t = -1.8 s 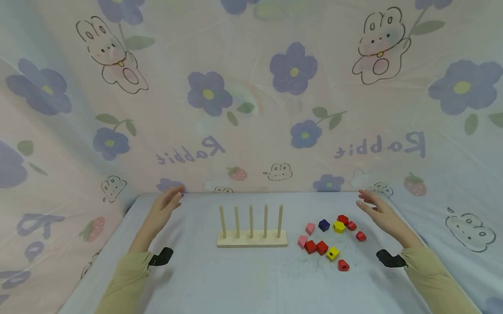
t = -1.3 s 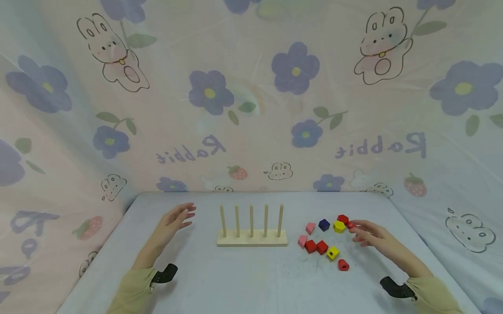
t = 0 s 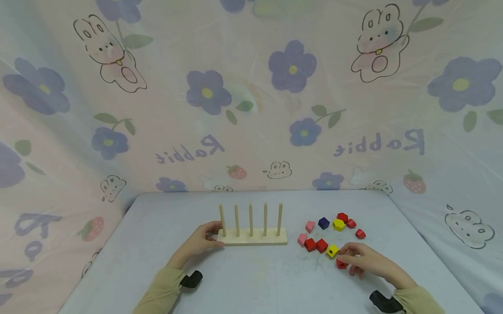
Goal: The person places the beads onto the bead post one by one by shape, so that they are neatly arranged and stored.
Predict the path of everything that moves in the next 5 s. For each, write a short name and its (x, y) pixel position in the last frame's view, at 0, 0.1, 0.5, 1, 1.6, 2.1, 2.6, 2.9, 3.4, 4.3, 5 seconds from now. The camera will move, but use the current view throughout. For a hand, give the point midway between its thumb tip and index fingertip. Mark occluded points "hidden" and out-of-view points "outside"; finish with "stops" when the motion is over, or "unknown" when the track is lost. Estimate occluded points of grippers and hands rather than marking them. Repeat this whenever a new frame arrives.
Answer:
small red bead: (341, 263) (342, 263) (342, 264) (349, 254) (316, 217) (255, 205) (223, 207) (220, 206) (222, 211) (225, 233) (225, 236)
right hand: (341, 259) (341, 260) (344, 263) (351, 257) (317, 220) (255, 208) (223, 208) (221, 207) (222, 210) (226, 232) (232, 233)

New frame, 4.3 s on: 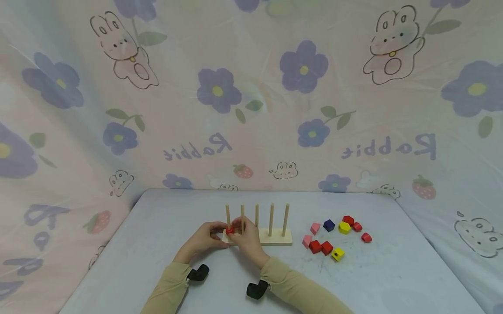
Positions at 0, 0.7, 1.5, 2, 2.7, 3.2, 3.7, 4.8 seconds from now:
small red bead: (366, 237) (366, 237) (366, 237) (366, 237) (366, 237) (366, 237) (367, 239) (318, 192)
right hand: (231, 231) (238, 231) (275, 232) (334, 218) (368, 226) (366, 238) (368, 241) (320, 195)

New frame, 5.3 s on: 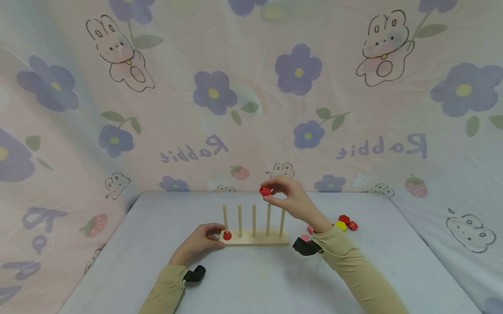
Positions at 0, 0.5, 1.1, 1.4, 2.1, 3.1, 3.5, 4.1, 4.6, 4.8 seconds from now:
small red bead: (265, 191) (236, 197) (224, 206) (225, 205) (225, 214) (228, 233) (233, 229) stops
right hand: (265, 194) (235, 201) (223, 207) (223, 206) (228, 211) (230, 231) (242, 238) (287, 233) (331, 220) (347, 220)

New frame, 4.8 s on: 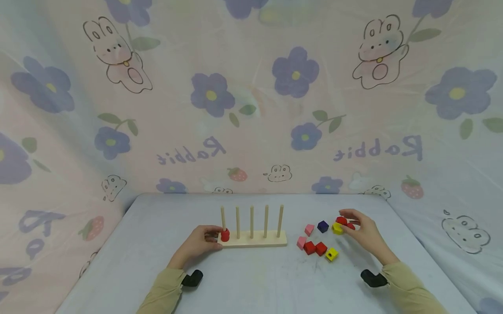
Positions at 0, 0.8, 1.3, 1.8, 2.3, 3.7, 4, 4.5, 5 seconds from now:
wooden five-peg stand: (252, 238) (260, 228) stops
small red bead: (351, 227) (350, 225) (351, 227) (352, 226) (344, 204) (239, 189) (235, 194) (234, 198) (234, 200)
left hand: (224, 240) (233, 229) stops
right hand: (344, 221) (348, 226) (353, 228) (354, 229) (347, 206) (241, 190) (236, 194) (234, 198) (236, 200)

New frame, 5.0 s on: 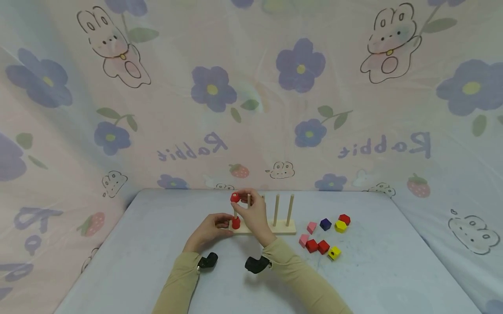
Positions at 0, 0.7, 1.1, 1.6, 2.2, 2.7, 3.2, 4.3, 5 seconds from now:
small red bead: (235, 198) (236, 212) (236, 216) stops
yellow square bead: (334, 253) (334, 253) (334, 253) (334, 253) (334, 253) (334, 253) (334, 253) (318, 230) (268, 201)
right hand: (237, 198) (237, 213) (238, 217) (252, 221) (295, 228) (329, 229) (337, 248) (321, 232) (271, 201)

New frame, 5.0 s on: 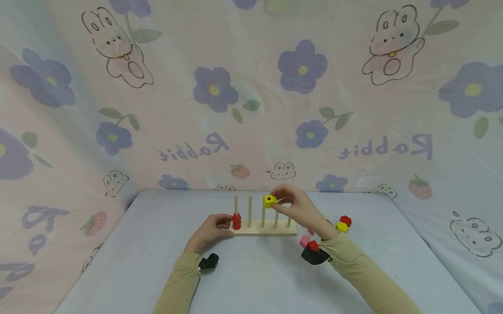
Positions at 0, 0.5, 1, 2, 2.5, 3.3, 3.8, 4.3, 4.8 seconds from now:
yellow square bead: (270, 201) (250, 191) (250, 192) (250, 218) (250, 224) stops
right hand: (274, 202) (254, 192) (254, 194) (253, 220) (255, 223) (269, 226) (295, 225) (328, 222) (340, 226)

